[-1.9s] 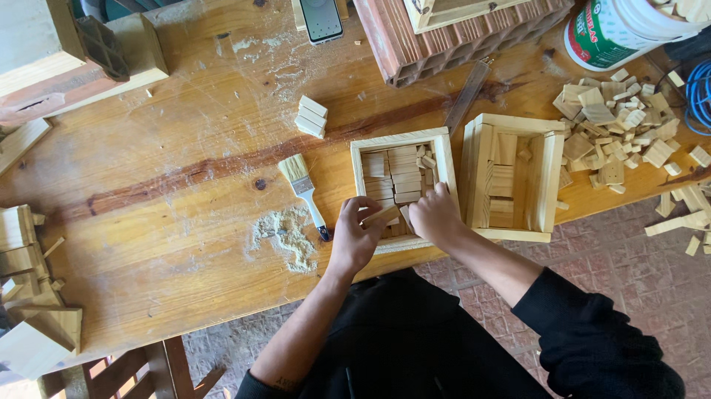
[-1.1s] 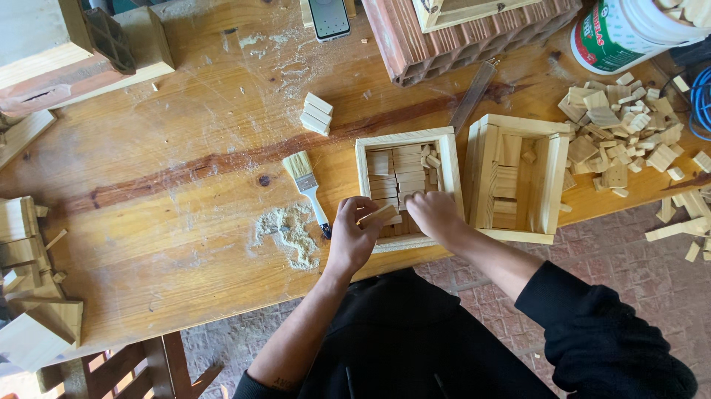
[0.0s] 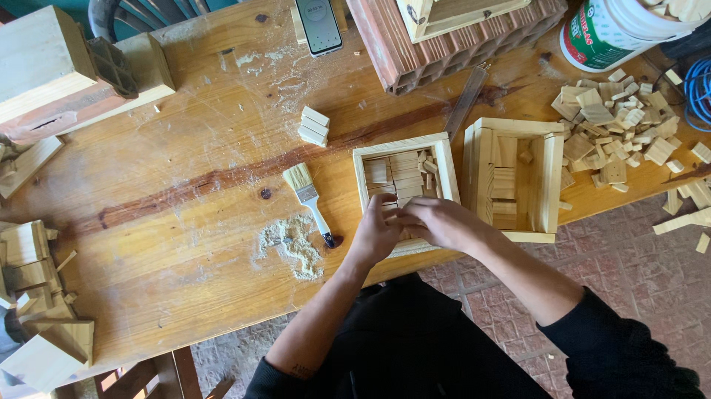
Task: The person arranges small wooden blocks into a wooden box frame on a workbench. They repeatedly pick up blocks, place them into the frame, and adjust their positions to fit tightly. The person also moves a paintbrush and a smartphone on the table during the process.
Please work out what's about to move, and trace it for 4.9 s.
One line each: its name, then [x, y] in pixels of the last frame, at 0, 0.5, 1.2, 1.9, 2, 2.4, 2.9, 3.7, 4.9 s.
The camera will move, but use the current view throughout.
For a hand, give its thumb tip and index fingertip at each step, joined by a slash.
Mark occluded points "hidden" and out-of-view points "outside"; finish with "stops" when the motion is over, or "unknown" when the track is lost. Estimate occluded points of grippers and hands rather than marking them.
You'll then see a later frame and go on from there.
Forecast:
thin wooden block: [396, 214] [404, 213] [414, 212] [414, 212] [414, 212] [414, 212] hidden hidden hidden
small rectangular wooden block: [315, 116] [315, 116] [315, 116] [309, 113] [308, 113] [304, 111] [388, 167] [333, 211] [325, 221]
small rectangular wooden block: hidden hidden hidden hidden hidden hidden [398, 176] [345, 212] [338, 222]
small rectangular wooden block: hidden hidden hidden hidden hidden hidden [406, 181] [390, 236] [390, 238]
left hand: [400, 223]/[395, 199] [380, 221]/[371, 201] [363, 215]/[359, 205] [334, 134]/[319, 110] [329, 136]/[320, 116] [319, 138]/[312, 119] [400, 199]/[408, 174] [358, 222]/[338, 201] [351, 230]/[333, 212]
right hand: [414, 225]/[401, 216] [424, 216]/[423, 218] [397, 227]/[408, 214] [419, 227]/[419, 224] [420, 227]/[420, 225] [419, 226]/[420, 225] [413, 197]/[410, 182] [396, 235]/[402, 237] [412, 228]/[414, 233]

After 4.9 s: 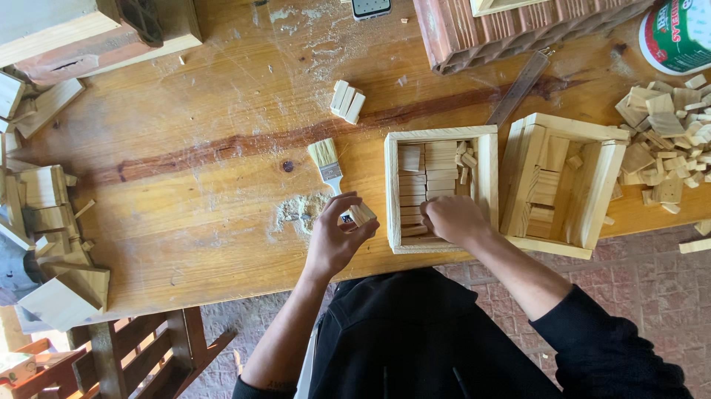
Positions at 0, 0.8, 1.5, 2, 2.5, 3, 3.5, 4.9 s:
small rectangular wooden block: [358, 216] [355, 221] [352, 223] [361, 225] [375, 224] [372, 225] [379, 223] [404, 218]
small rectangular wooden block: [366, 213] [363, 216] [362, 217] [368, 219] [377, 219] [376, 218] [388, 213] [433, 224]
left hand: [380, 224]/[361, 201] [378, 229]/[359, 204] [377, 231]/[359, 205] [382, 234]/[365, 206] [391, 233]/[373, 207] [390, 233]/[372, 206] [405, 227]/[386, 199] [420, 227]/[411, 192]
right hand: [439, 224]/[440, 229] [428, 231]/[439, 230] [431, 227]/[435, 232] [436, 229]/[438, 232] [423, 228]/[436, 229] [428, 220]/[429, 220] [423, 221]/[427, 221] [444, 216]/[453, 222]

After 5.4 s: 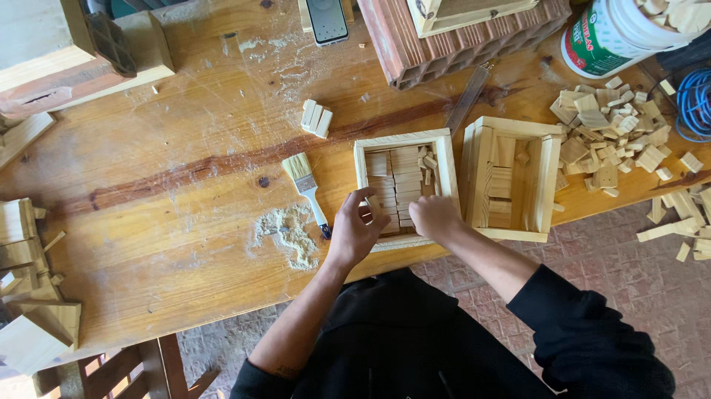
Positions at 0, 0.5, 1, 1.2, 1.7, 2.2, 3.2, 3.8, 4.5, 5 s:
small rectangular wooden block: [373, 205] [352, 235] [337, 232] [339, 226] [349, 225] [369, 229] [376, 210] [382, 202] [380, 197] [375, 197]
left hand: [388, 220]/[374, 190] [368, 245]/[348, 218] [355, 237]/[333, 216] [355, 231]/[334, 208] [366, 232]/[347, 210] [385, 234]/[367, 213] [388, 213]/[373, 197] [394, 206]/[382, 190] [390, 202]/[380, 186] [387, 200]/[378, 187]
right hand: [417, 218]/[424, 221] [427, 219]/[426, 223] [418, 223]/[415, 218] [411, 228]/[417, 221] [401, 237]/[412, 227] [406, 225]/[413, 216] [409, 215]/[416, 212] [417, 223]/[422, 217] [419, 225]/[424, 220] [412, 221]/[416, 221]

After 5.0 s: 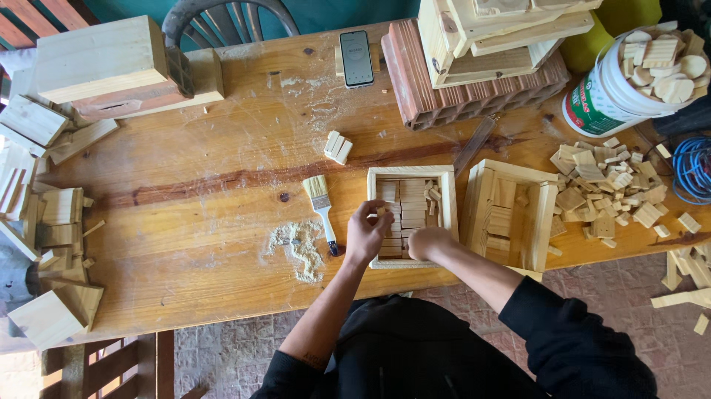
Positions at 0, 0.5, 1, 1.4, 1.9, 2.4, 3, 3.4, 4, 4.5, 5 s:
small rectangular wooden block: [381, 212] [375, 211] [378, 212] [385, 218] [416, 238] [414, 254] [416, 248] stops
flat square wooden piece: [388, 191] [388, 191] [388, 191] [388, 191] [388, 191] [388, 191] [388, 191] [388, 191] [390, 197] [423, 196] [432, 247]
left hand: [391, 216]/[384, 204] [386, 214]/[378, 202] [387, 216]/[380, 203] [396, 224]/[392, 213] [387, 226]/[382, 206] [378, 228]/[369, 205] [379, 228]/[369, 205] [379, 227]/[369, 204] [378, 229]/[367, 204] [386, 216]/[389, 196] [440, 212]/[437, 184]
right hand: [415, 246]/[419, 247] [424, 242]/[423, 245] [416, 243]/[416, 242] [410, 232]/[415, 236] [427, 244]/[425, 241] [435, 257]/[435, 255] [407, 225]/[409, 230] [396, 199]/[398, 196] [401, 197]/[403, 195] [430, 200]/[435, 200] [439, 249]/[443, 246]

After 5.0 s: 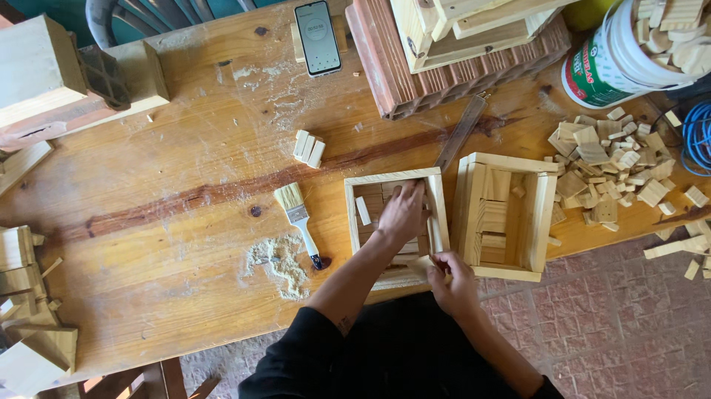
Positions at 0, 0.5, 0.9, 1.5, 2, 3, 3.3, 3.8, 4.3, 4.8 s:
left hand: [428, 215]/[423, 183] [417, 216]/[420, 203] [408, 211]/[413, 203] [412, 207]/[412, 195] [410, 204]/[411, 192] [426, 231]/[421, 219] [418, 216]/[413, 204] [417, 210]/[414, 208] [423, 211]/[417, 205] [421, 223]/[418, 222]

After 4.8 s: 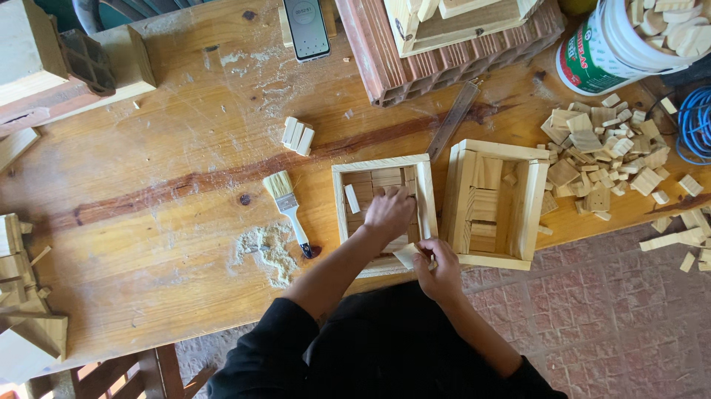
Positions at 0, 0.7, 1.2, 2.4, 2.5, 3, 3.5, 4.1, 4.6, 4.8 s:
left hand: [409, 212]/[406, 211] [399, 185]/[401, 196] [401, 181]/[405, 184] [405, 205]/[404, 202] [404, 201]/[405, 193] [404, 204]/[402, 199] [402, 203]/[401, 197] [411, 201]/[405, 205] [396, 194]/[399, 186] [395, 193]/[400, 186]

